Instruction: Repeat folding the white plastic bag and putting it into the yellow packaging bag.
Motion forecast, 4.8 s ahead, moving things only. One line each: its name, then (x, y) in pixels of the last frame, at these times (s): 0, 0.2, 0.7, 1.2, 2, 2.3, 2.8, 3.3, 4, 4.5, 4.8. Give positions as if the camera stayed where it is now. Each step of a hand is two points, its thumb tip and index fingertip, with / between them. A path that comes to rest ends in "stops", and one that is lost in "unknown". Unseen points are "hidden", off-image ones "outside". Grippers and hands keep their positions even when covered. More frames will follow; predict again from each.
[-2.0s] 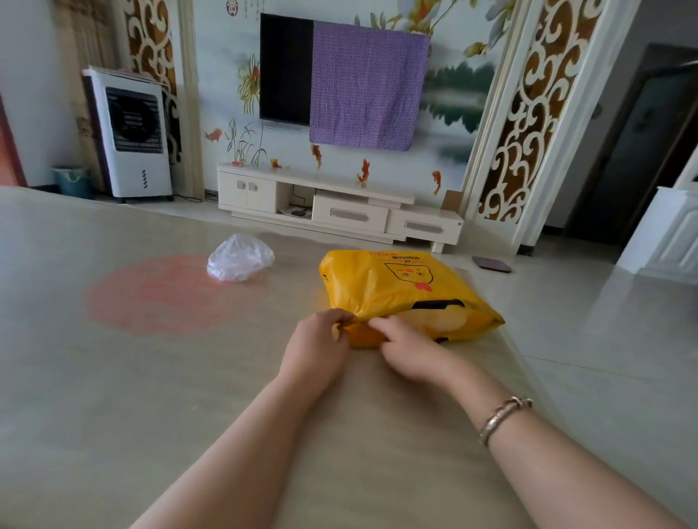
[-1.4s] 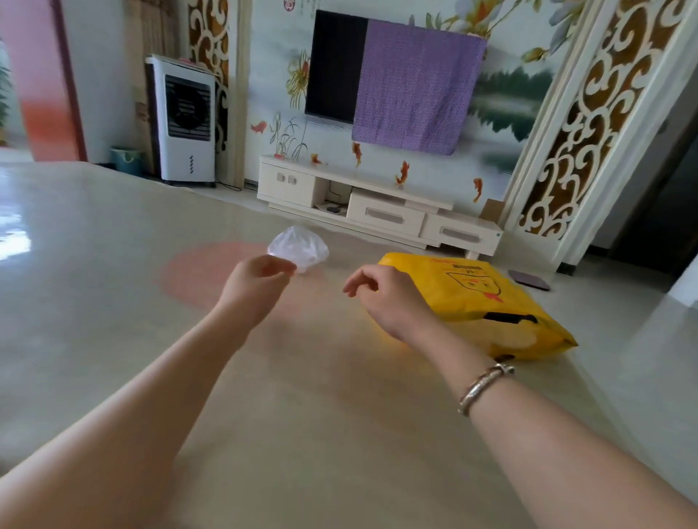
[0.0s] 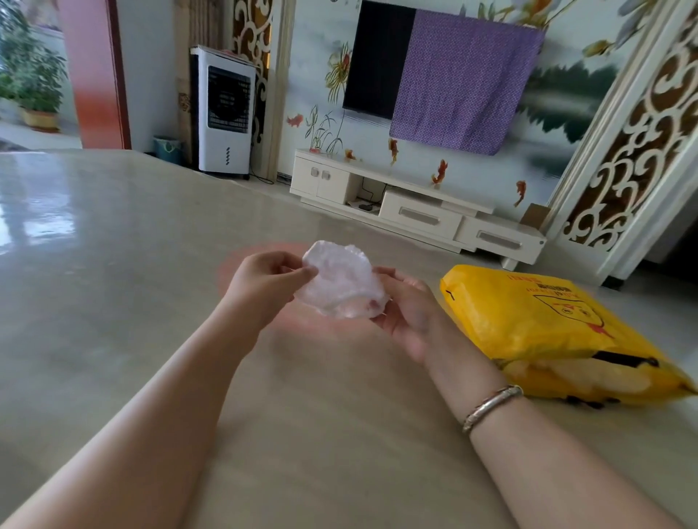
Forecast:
white plastic bag: (342, 281) (348, 283) (331, 299) (349, 280) (344, 281) (337, 300) (346, 313) (342, 303) (347, 302) (336, 309) (332, 312)
left hand: (314, 269)/(312, 278) (303, 260)/(305, 276) (304, 250)/(315, 266) (311, 277)/(317, 278) (294, 267)/(293, 272) (297, 269)/(278, 287) (316, 302)/(317, 284) (335, 316)/(325, 276) (304, 305)/(313, 301) (282, 288)/(284, 289) (260, 291)/(266, 280)
right hand: (365, 280)/(365, 272) (398, 271)/(400, 272) (369, 258)/(362, 288) (413, 247)/(408, 264) (407, 272)/(402, 276) (395, 288)/(394, 304) (402, 291)/(368, 284) (348, 324)/(355, 285) (392, 297)/(389, 304) (387, 295)/(388, 292) (379, 302)/(392, 305)

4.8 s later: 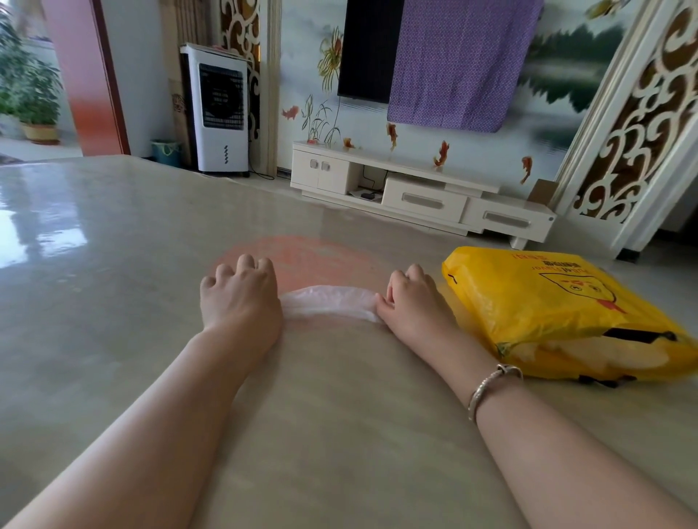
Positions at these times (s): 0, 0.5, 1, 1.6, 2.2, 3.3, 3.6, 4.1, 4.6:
white plastic bag: (330, 303) (348, 319) (325, 303) (313, 304) (318, 295) (315, 285) (315, 297) (313, 297) (314, 306)
left hand: (254, 287)/(260, 276) (350, 242)/(344, 244) (311, 273)/(315, 255) (280, 286)/(289, 253) (298, 292)/(304, 312) (320, 296)/(307, 321) (324, 320)/(319, 281) (295, 281)/(299, 300) (295, 292)/(298, 302)
right hand: (378, 291)/(392, 293) (388, 258)/(398, 268) (385, 269)/(398, 246) (335, 331)/(333, 319) (331, 310)/(344, 307) (310, 313)/(308, 301) (315, 313)/(314, 311) (328, 281)/(327, 302) (323, 290)/(333, 284)

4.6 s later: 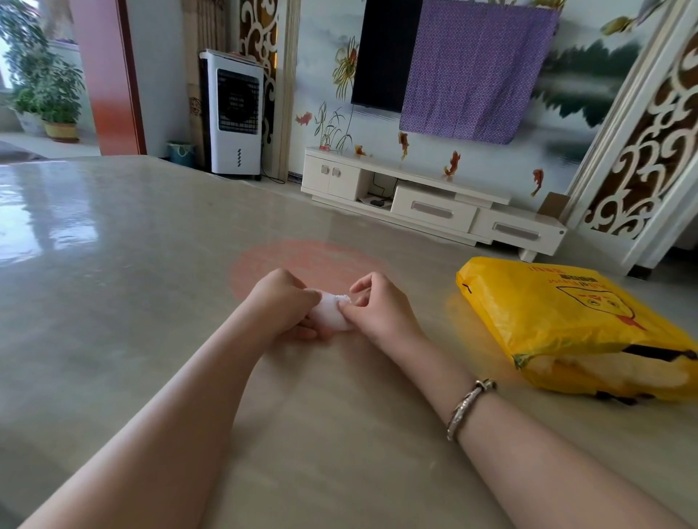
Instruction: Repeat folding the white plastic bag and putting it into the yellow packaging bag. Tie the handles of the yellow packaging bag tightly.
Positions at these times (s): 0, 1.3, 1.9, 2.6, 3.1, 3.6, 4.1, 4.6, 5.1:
white plastic bag: (330, 312) (589, 366) hidden hidden hidden hidden hidden hidden hidden
yellow drawstring packaging bag: (574, 326) (626, 332) (586, 312) (587, 323) (577, 304) outside outside outside outside
left hand: (312, 297)/(316, 307) (542, 347)/(528, 315) (515, 336)/(547, 333) (509, 336)/(489, 317) (514, 316)/(531, 314) (603, 198)/(584, 195) outside outside outside
right hand: (339, 296)/(349, 291) (624, 372)/(612, 373) (517, 346)/(500, 345) (606, 400)/(574, 361) (586, 357)/(570, 349) outside outside outside outside

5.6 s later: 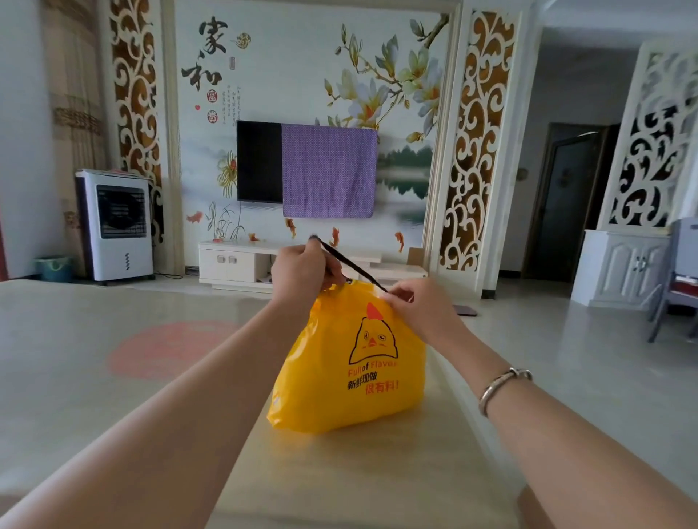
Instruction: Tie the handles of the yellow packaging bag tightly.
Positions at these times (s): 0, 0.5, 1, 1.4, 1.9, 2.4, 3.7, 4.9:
yellow drawstring packaging bag: (351, 360) (346, 362) (349, 375) (341, 381) (336, 390) (340, 387) (343, 389) (360, 391)
left hand: (310, 238)/(337, 266) (322, 232)/(343, 281) (291, 238)/(322, 282) (297, 259)/(316, 281) (290, 256)/(291, 265) (334, 263)/(353, 277) (354, 304)/(357, 313) (333, 278)/(348, 282)
right hand: (378, 292)/(378, 300) (359, 284)/(354, 289) (383, 280)/(397, 286) (361, 282)/(355, 299) (374, 273)/(366, 279) (381, 273)/(363, 264) (377, 273)/(373, 279) (405, 295)/(387, 293)

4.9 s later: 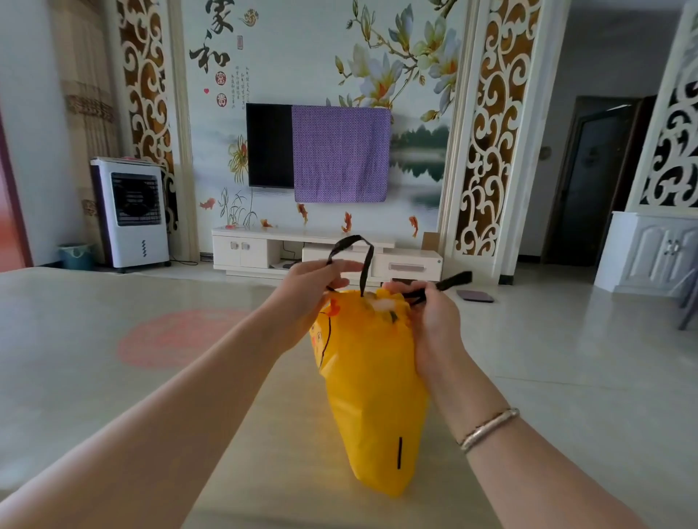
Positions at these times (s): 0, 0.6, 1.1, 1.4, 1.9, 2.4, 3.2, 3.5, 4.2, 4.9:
yellow drawstring packaging bag: (371, 387) (366, 398) (369, 396) (370, 398) (376, 400) (371, 398) (366, 401) (362, 402) (361, 403) (361, 391)
left hand: (341, 266)/(358, 269) (322, 241)/(333, 249) (348, 231)/(357, 248) (352, 229)/(360, 244) (371, 283)/(371, 289) (348, 266)/(366, 269) (355, 254)/(381, 282) (369, 278)/(379, 297) (325, 296)/(337, 292) (359, 271)/(370, 270)
right hand: (421, 284)/(401, 281) (378, 305)/(372, 315) (388, 287)/(369, 297) (333, 296)/(340, 280) (352, 291)/(359, 294) (392, 276)/(381, 294) (372, 287)/(393, 314) (392, 279)/(370, 298) (363, 286)/(357, 304) (377, 277)/(377, 268)

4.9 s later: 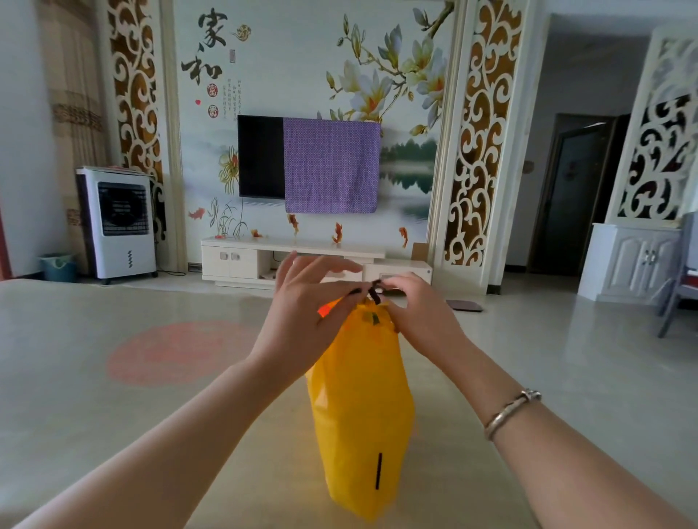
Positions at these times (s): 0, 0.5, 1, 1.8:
yellow drawstring packaging bag: (361, 404) (412, 382) (370, 384) (373, 328)
left hand: (359, 286)/(369, 284) (347, 286)/(363, 319) (377, 346)/(337, 318) (348, 296)/(331, 294)
right hand: (374, 290)/(374, 281) (431, 296)/(432, 304) (391, 284)/(387, 292) (408, 310)/(410, 308)

